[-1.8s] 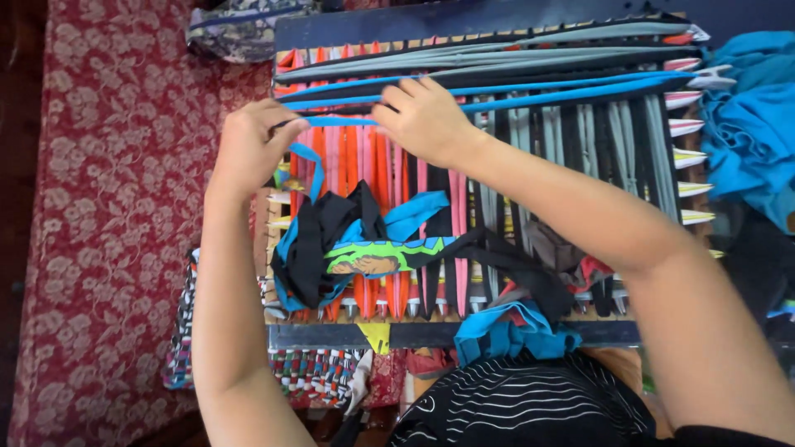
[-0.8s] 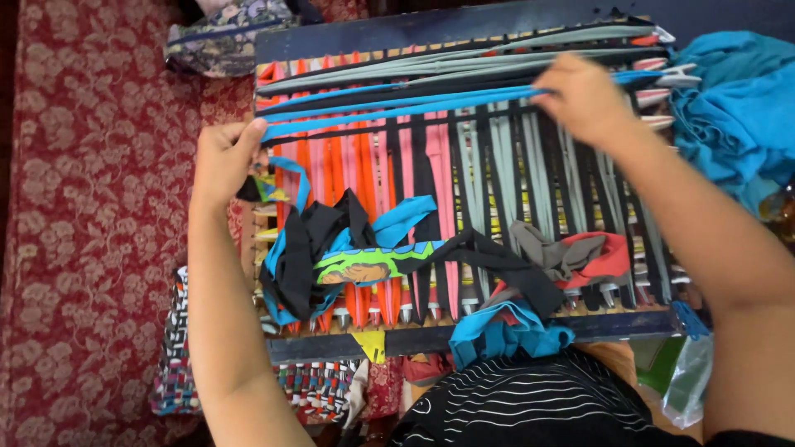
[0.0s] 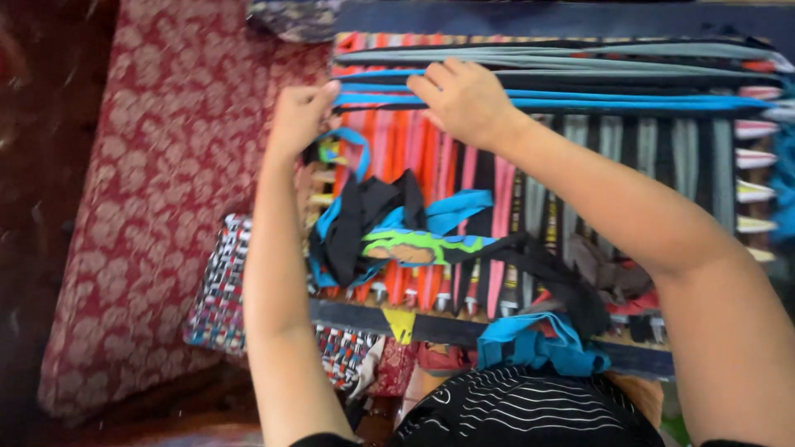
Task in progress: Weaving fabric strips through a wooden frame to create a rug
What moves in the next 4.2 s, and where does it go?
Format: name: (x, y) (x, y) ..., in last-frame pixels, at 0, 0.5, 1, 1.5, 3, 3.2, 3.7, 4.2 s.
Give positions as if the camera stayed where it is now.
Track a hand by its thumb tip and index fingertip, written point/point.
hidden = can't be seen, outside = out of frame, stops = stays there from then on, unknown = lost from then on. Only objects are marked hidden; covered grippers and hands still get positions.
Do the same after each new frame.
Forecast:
blue and black fabric strips: (379, 102) (344, 109) (306, 131) (347, 96) (313, 100) (316, 101) (320, 105) (321, 114)
left hand: (332, 90)/(325, 118) (330, 91)/(332, 117) (260, 131)/(253, 129) (335, 111)/(339, 98) (316, 114)/(311, 99) (316, 110)/(313, 101) (311, 114)/(306, 111) (305, 113)/(305, 114)
right hand: (426, 112)/(419, 91) (363, 105)/(365, 105) (373, 104)/(384, 99) (369, 103)/(376, 95) (327, 99)/(327, 98) (329, 99)/(327, 97) (338, 105)/(332, 98) (334, 107)/(331, 106)

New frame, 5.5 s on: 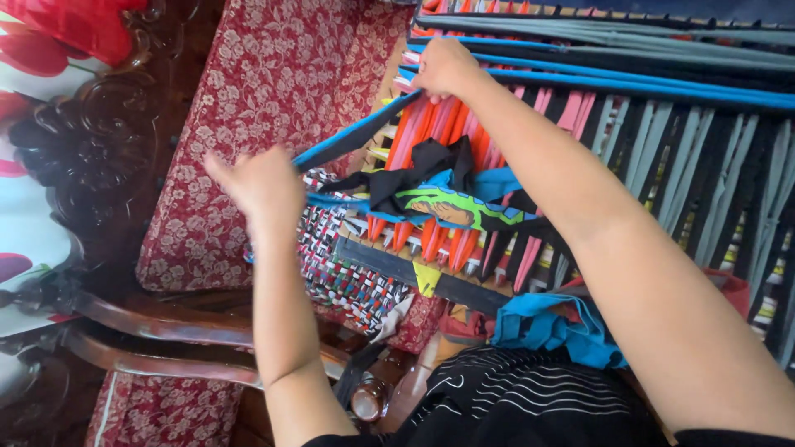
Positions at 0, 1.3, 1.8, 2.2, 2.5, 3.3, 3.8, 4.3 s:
blue and black fabric strips: (354, 134) (414, 78) (493, 159) (554, 171) (546, 157) (538, 148) (504, 131) (579, 122)
left hand: (285, 172)/(278, 164) (396, 80)/(396, 78) (390, 82)/(395, 83) (394, 88)/(393, 85) (391, 90)/(391, 84) (399, 92)/(401, 83) (402, 85)/(404, 76) (488, 101)/(495, 86)
right hand: (420, 82)/(428, 95) (428, 93)/(421, 84) (567, 251)/(542, 243) (741, 285)/(718, 275) (666, 102)/(655, 88) (572, 82)/(569, 76) (531, 149)/(535, 129) (671, 136)/(673, 153)

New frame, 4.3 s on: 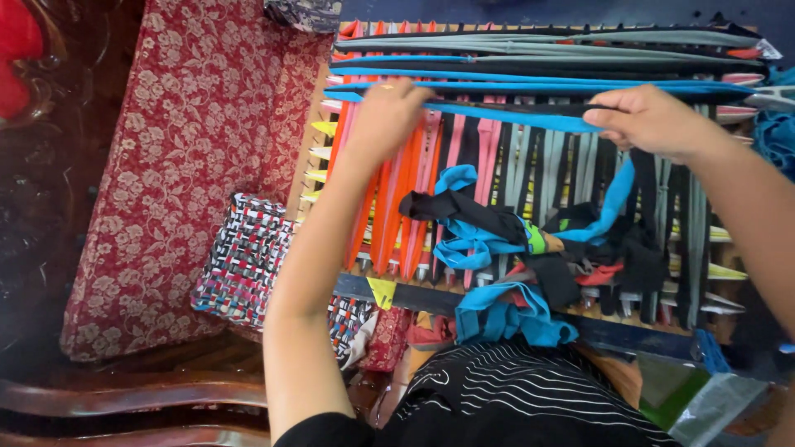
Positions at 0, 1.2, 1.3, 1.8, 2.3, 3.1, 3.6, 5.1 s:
blue and black fabric strips: (509, 114) (519, 107) (526, 109) (539, 109) (601, 121) (675, 102) (659, 148) (632, 142)
left hand: (423, 105)/(427, 90) (448, 107)/(445, 93) (452, 100)/(451, 83) (489, 108)/(496, 102) (558, 94)/(568, 84) (561, 81)/(572, 67) (557, 91)/(565, 83) (569, 110)/(582, 94)
right hand: (591, 117)/(595, 131) (596, 109)/(582, 119) (597, 109)/(582, 119) (597, 112)/(584, 122) (639, 161)/(628, 176) unknown

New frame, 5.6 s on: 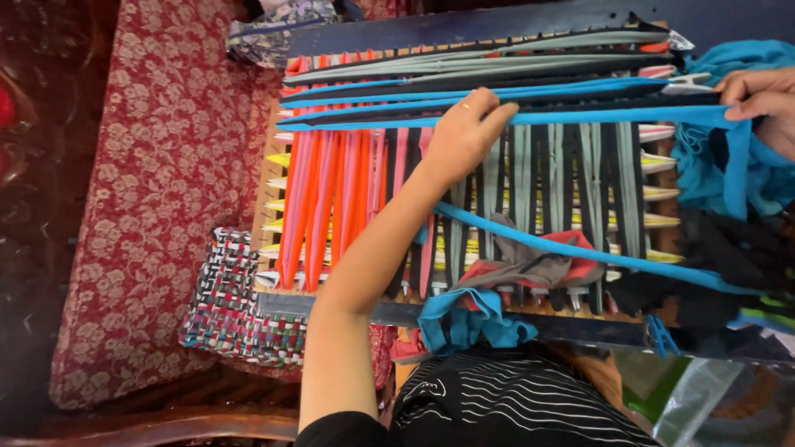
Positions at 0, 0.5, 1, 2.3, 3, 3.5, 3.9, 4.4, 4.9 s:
blue and black fabric strips: (565, 113) (527, 110) (589, 103) (657, 101) (638, 122) (647, 125) (661, 105) (660, 104) (635, 110)
left hand: (502, 121)/(511, 104) (359, 135)/(360, 131) (538, 121)/(536, 104) (628, 108)/(614, 101) (619, 121)/(612, 119) (620, 122)/(613, 120) (628, 107)/(617, 105) stops
right hand: (735, 110)/(735, 114) (748, 100)/(759, 107) (757, 89)/(752, 96) (746, 91)/(757, 85) (654, 109)/(666, 99) (715, 62)/(724, 51) (712, 134)/(715, 106) (711, 122)/(712, 65) (645, 125)/(647, 109)

